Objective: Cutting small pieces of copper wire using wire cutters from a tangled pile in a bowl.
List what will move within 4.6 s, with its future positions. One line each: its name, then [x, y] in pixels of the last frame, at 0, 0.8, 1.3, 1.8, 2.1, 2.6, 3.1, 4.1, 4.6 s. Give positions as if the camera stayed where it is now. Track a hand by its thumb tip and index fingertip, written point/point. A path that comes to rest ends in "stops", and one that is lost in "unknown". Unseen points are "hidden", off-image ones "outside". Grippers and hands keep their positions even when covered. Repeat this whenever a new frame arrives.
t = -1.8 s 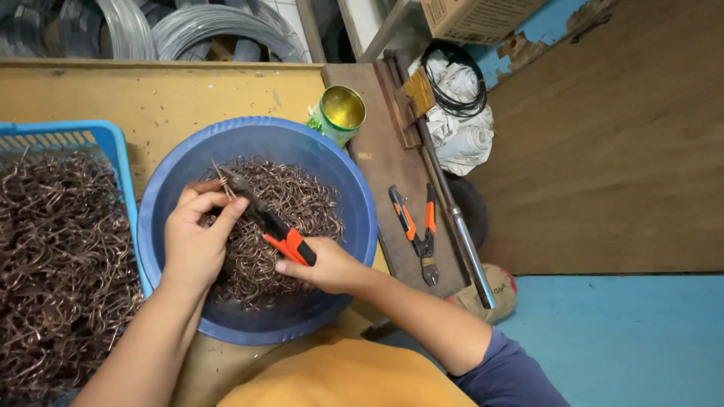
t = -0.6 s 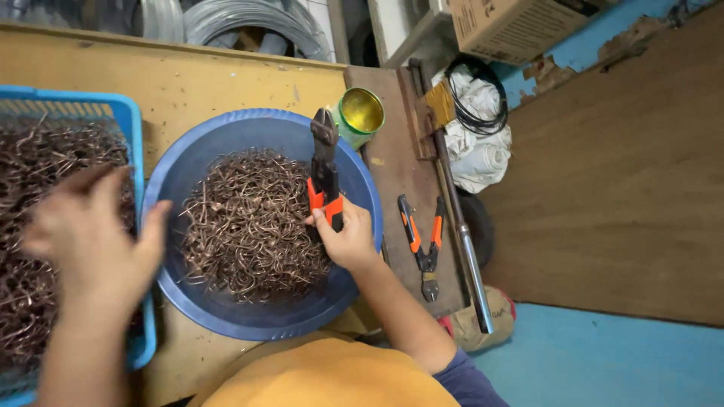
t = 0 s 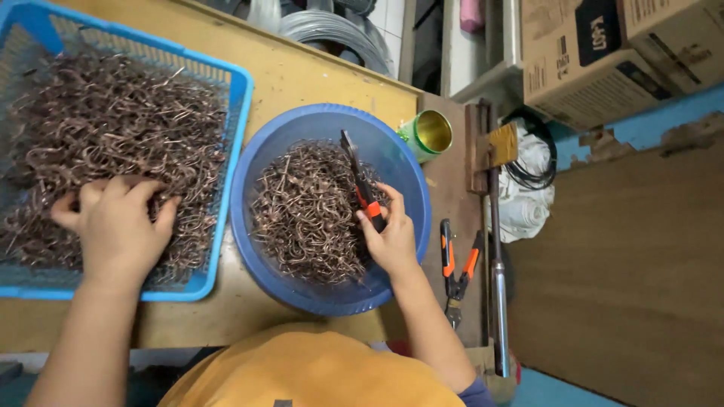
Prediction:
small bent copper wire piece: hidden hidden hidden [134, 168] [141, 176] [305, 151] [319, 146] [333, 147] [329, 157]
left hand: [172, 202]/[160, 195] [128, 178]/[121, 164] [164, 191]/[162, 189] [134, 182]/[118, 160] [136, 180]/[131, 168] [311, 165]/[311, 136] [323, 168]/[317, 130] [329, 173]/[325, 148] [328, 170]/[326, 159]
right hand: [360, 214]/[378, 186] [353, 219]/[363, 206] [353, 219]/[364, 205] [354, 219]/[362, 204] [353, 219]/[362, 205] [355, 218]/[365, 210] [369, 208]/[374, 205] stops

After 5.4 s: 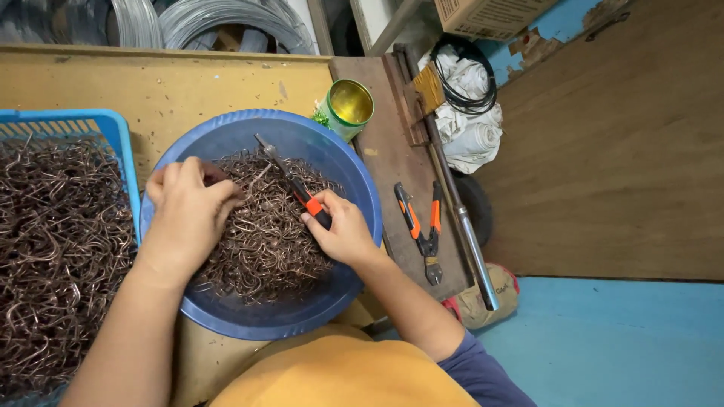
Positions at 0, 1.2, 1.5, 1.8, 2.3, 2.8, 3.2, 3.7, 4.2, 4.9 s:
orange and black wire cutters: [301, 193] [296, 207] [295, 207] [295, 208] [294, 208] [295, 208] [301, 210] stops
left hand: [236, 204]/[233, 199] [238, 195]/[236, 207] [241, 197]/[238, 206] [246, 199]/[242, 209] [246, 200]/[243, 208] [247, 200]/[245, 209] [254, 206]/[252, 213] [250, 204]/[248, 212] [252, 204]/[245, 205] [244, 205]/[239, 206]
right hand: [305, 219]/[311, 209] [303, 240]/[308, 225] [302, 241]/[306, 226] [303, 240]/[306, 228] [302, 240]/[307, 223] [306, 241]/[310, 217] [308, 243]/[303, 202] [306, 244]/[308, 205] [318, 256]/[310, 211] [320, 254]/[322, 228]

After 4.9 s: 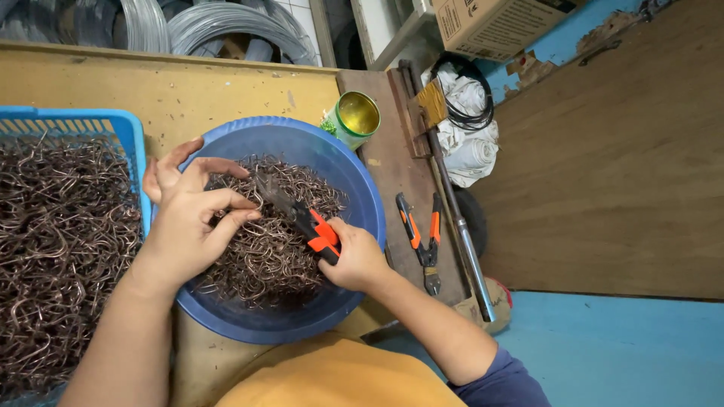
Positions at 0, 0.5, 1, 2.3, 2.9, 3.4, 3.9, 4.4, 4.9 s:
orange and black wire cutters: [308, 222] [305, 216] [303, 221] [337, 198] [339, 192] [332, 182] stops
left hand: [256, 209]/[250, 210] [251, 200]/[247, 204] [251, 203]/[244, 204] [285, 265]/[270, 207] [286, 227]/[307, 213] [269, 200]/[270, 166] [267, 202]/[266, 182] [276, 279]/[287, 253] [259, 257]/[278, 239]
right hand: [324, 261]/[326, 235] [309, 265]/[328, 217] [322, 253]/[326, 239] [325, 237]/[330, 243] [329, 234]/[325, 231] [325, 218]/[321, 214] [324, 217]/[320, 212] [322, 220]/[319, 216] [322, 220]/[324, 221]

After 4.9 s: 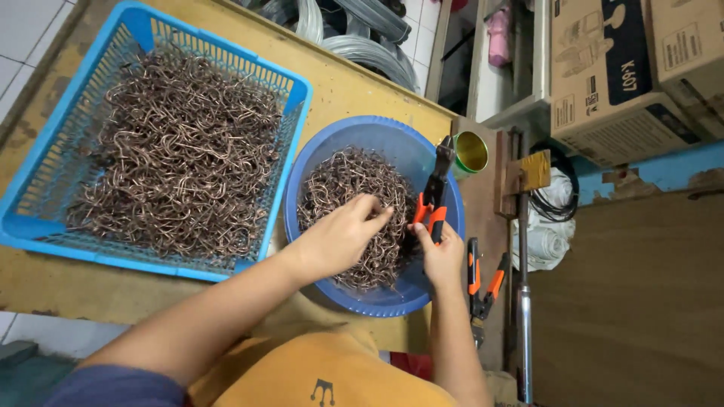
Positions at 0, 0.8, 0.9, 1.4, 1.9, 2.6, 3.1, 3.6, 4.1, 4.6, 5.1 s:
orange and black wire cutters: [433, 193] [432, 195] [433, 197] [437, 197] [439, 196] [436, 206] [427, 214] [408, 214] stops
small bent copper wire piece: hidden hidden hidden hidden [183, 176] [352, 168] [388, 171] stops
left hand: [368, 224]/[386, 218] [334, 187]/[333, 170] [265, 161]/[258, 144] [195, 191]/[194, 186] [190, 187]/[172, 178] [342, 186]/[336, 187] [380, 180]/[374, 190] [383, 179]/[376, 188] [384, 181]/[373, 193] [380, 184]/[371, 194] [373, 179]/[370, 186]
right hand: [415, 224]/[415, 226] [416, 227]/[415, 230] [416, 227]/[414, 227] [422, 229]/[415, 224] [424, 230]/[416, 225] [422, 236]/[429, 225] [415, 240]/[422, 231] [405, 244]/[411, 233] [400, 243]/[414, 236] [408, 250]/[411, 236] [408, 247]/[410, 223]

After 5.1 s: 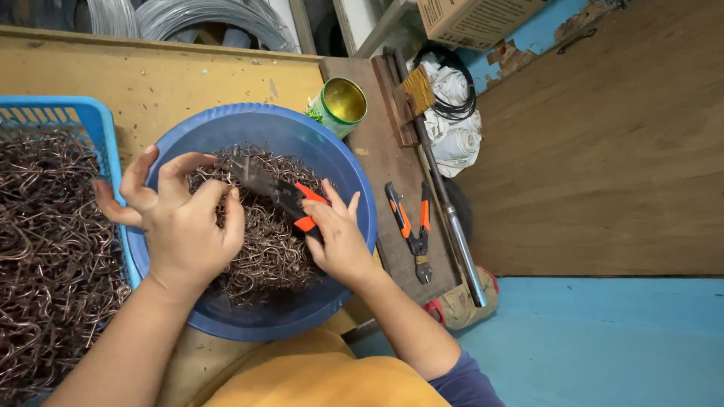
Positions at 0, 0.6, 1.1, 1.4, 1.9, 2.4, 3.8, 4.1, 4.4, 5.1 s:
orange and black wire cutters: [290, 200] [289, 202] [290, 202] [288, 202] [293, 203] [291, 207] [288, 213] [285, 212] [285, 213] [310, 188]
small bent copper wire piece: [241, 175] [242, 178] [244, 179] [243, 181] [248, 180] [248, 182] [240, 183] [236, 181] [235, 180] [256, 205]
left hand: [226, 192]/[227, 201] [226, 194]/[224, 206] [228, 196]/[231, 208] [228, 197]/[229, 209] [237, 193]/[230, 207] [234, 196]/[235, 207] [227, 195]/[230, 205] [225, 195]/[224, 205] [222, 192]/[222, 203] [273, 218]/[248, 212]
right hand: [313, 234]/[302, 210] [312, 236]/[301, 215] [315, 237]/[302, 215] [316, 234]/[313, 228] [302, 233]/[318, 184] [303, 232]/[308, 198] [311, 248]/[318, 233] [308, 248]/[319, 239] [309, 245]/[318, 231] [320, 222]/[324, 214]

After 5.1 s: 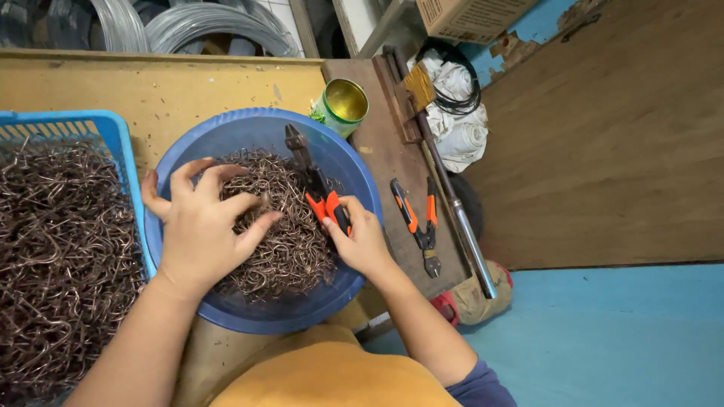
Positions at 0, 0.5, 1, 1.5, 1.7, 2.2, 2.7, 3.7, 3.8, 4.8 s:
orange and black wire cutters: [316, 187] [298, 181] [297, 185] [292, 186] [291, 186] [298, 183] [297, 183] [326, 164] stops
small bent copper wire piece: hidden hidden hidden hidden hidden outside outside [249, 195] [258, 193] [272, 197]
left hand: [280, 216]/[256, 211] [161, 216]/[144, 203] [60, 314]/outside [69, 309]/[7, 313] [25, 325]/[18, 318] outside outside [251, 202]/[254, 198] [259, 202]/[261, 199] [268, 206]/[275, 200]
right hand: [327, 219]/[330, 211] [304, 211]/[314, 204] [307, 215]/[315, 203] [304, 214]/[313, 202] [303, 213]/[315, 202] [309, 211]/[319, 200] [307, 213]/[317, 203] [328, 189]/[330, 179] stops

